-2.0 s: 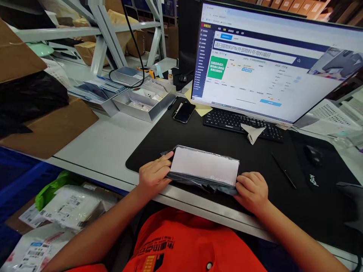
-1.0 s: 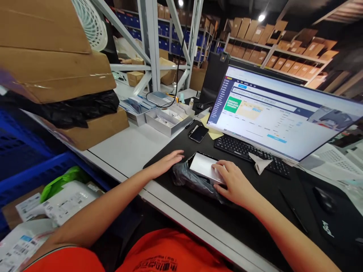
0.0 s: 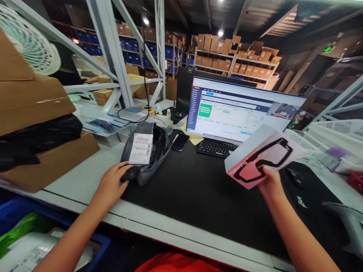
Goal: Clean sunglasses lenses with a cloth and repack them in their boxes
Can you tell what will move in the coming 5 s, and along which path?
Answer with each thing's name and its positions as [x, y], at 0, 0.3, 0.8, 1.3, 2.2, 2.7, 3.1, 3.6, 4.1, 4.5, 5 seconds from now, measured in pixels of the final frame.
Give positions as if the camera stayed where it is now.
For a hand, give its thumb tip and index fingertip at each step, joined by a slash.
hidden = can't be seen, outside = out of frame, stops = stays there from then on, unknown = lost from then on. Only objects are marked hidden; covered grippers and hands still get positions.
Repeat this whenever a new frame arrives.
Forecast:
dark gray plastic mailer bag: [145, 153] [149, 154] [149, 154] [197, 151] [98, 164] [116, 156] stops
silver box sleeve with sunglasses picture: [264, 157] [241, 169] [240, 174] [241, 172] [235, 174] [222, 174] [216, 172] [211, 175] [204, 166] [209, 171] [216, 179]
left hand: [124, 177]/[131, 165] [126, 169]/[122, 149] [235, 200]/[218, 153] [185, 172]/[191, 159] [188, 187]/[181, 154] [202, 179]/[206, 160] [197, 181]/[206, 179] [196, 182]/[193, 160] [193, 176]/[186, 155] [197, 183]/[192, 158] [189, 185]/[192, 185]
right hand: [262, 166]/[261, 159] [255, 167]/[244, 165] [254, 171]/[239, 167] [253, 172]/[242, 169] [244, 175]/[234, 172] [238, 185]/[235, 172] [240, 181]/[235, 166] [237, 195]/[241, 165] [276, 181]/[279, 183] [247, 167]/[239, 183] [249, 172]/[241, 186]

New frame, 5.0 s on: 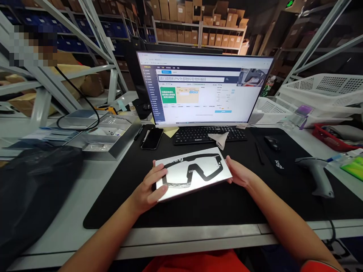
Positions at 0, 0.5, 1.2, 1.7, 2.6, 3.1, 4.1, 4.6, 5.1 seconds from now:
silver box sleeve with sunglasses picture: [192, 174] [192, 176] [195, 171] [164, 175] [141, 170] [139, 166] [141, 156] [140, 158] [148, 165]
silver inner box tray: hidden hidden hidden [215, 167] [220, 176] [225, 186] [205, 190] stops
black sunglasses case: hidden hidden hidden [211, 161] [207, 160] stops
left hand: [164, 189]/[164, 191] [166, 190]/[166, 189] [167, 180]/[177, 183] [134, 189]/[141, 183] [106, 200]/[120, 187] [134, 186]/[115, 148] [141, 152]/[122, 132] [142, 154]/[116, 128] [113, 163]/[150, 134]
right hand: [225, 156]/[220, 171] [216, 164]/[216, 171] [218, 158]/[225, 166] [232, 161]/[236, 168] [234, 159]/[231, 175] [245, 175]/[240, 158] [223, 209]/[225, 172] [227, 165]/[223, 150] [214, 170]/[208, 150]

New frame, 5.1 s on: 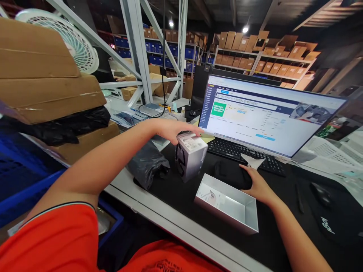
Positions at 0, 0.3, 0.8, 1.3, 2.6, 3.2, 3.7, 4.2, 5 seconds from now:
silver box sleeve with sunglasses picture: [191, 156] [191, 158] [182, 154] [174, 151] [172, 147] stops
black sunglasses case: [233, 174] [233, 175] [269, 188] [264, 183] [265, 188] [223, 177] [218, 169] [207, 163] [239, 163]
left hand: [175, 144]/[202, 133] [193, 156]/[206, 136] [181, 156]/[199, 129] [169, 155]/[189, 129] [233, 221]/[234, 205] [229, 209]/[220, 170] [214, 189]/[209, 156] [208, 169]/[211, 160] [242, 180]/[229, 148]
right hand: [240, 188]/[239, 166] [243, 186]/[246, 166] [287, 205]/[281, 183] [263, 191]/[260, 172] [274, 201]/[270, 178] [218, 207]/[229, 187] [238, 172]/[233, 158] [240, 172]/[238, 154] [268, 164]/[267, 180]

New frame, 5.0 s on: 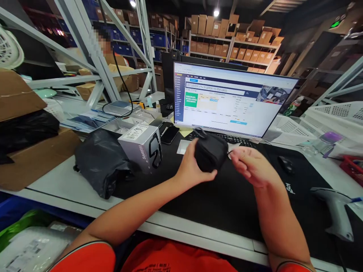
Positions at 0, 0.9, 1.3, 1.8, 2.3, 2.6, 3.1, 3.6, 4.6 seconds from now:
black sunglasses case: [211, 152] [192, 165] [191, 190] [190, 189] [194, 183] [192, 178] [193, 177] [199, 187] [195, 184]
gray pouch with blue drawstring: hidden [195, 157] [197, 185] [193, 182] [209, 176] [231, 155] [277, 127] [237, 146] [202, 161]
left hand: [215, 168]/[200, 139] [198, 175]/[196, 158] [198, 204]/[193, 189] [194, 197]/[190, 178] [199, 197]/[195, 182] [195, 192]/[194, 184] [201, 210]/[204, 208] [194, 197]/[195, 198] [190, 162]/[191, 153]
right hand: [232, 149]/[234, 165] [206, 164]/[203, 151] [200, 186]/[205, 177] [202, 188]/[203, 180] [220, 176]/[213, 165] [226, 151]/[224, 147] [276, 131]/[270, 128] [243, 147]/[244, 138] [214, 165]/[211, 149]

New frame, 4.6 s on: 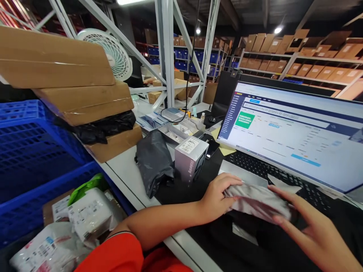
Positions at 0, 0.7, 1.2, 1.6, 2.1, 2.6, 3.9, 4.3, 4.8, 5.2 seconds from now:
gray pouch with blue drawstring: [258, 202] [256, 200] [254, 201] [250, 201] [251, 204] [250, 205] [246, 197] [244, 205] [243, 209] [267, 189]
white soft lens sleeve: hidden hidden hidden hidden hidden hidden hidden [266, 215] [263, 218] [288, 213]
left hand: [242, 198]/[244, 186] [237, 197]/[243, 187] [251, 223]/[262, 215] [243, 210]/[248, 214] [251, 219]/[263, 217] [245, 217]/[259, 212] [243, 202]/[246, 182] [250, 213]/[252, 193] [246, 209]/[255, 199] [228, 171]/[231, 164]
right hand: [274, 215]/[271, 190] [295, 218]/[291, 215] [276, 222]/[266, 218] [275, 219]/[263, 214] [302, 245]/[287, 226] [259, 264]/[247, 253] [279, 219]/[262, 213] [274, 222]/[261, 208] [260, 220]/[249, 211] [290, 204]/[296, 197]

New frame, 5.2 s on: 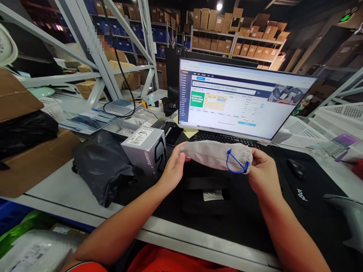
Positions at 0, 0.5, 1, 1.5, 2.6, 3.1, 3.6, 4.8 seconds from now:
gray pouch with blue drawstring: [217, 156] [204, 152] [202, 171] [195, 161] [195, 160] [199, 167] [199, 163] [196, 172]
white soft lens sleeve: [227, 168] [244, 156] [266, 139] [261, 150] [266, 167] [266, 167] [266, 167] [245, 170]
left hand: [183, 151]/[188, 144] [184, 148]/[183, 150] [186, 164]/[187, 153] [183, 147]/[179, 147] [185, 151]/[174, 157] [189, 157]/[181, 164] [185, 157]/[180, 163] [199, 173]/[202, 174]
right hand: [233, 161]/[236, 154] [242, 163]/[244, 157] [279, 142]/[283, 137] [271, 149]/[273, 141] [228, 166]/[220, 165] [224, 171]/[217, 173] [255, 166]/[255, 167] [250, 168]/[251, 159]

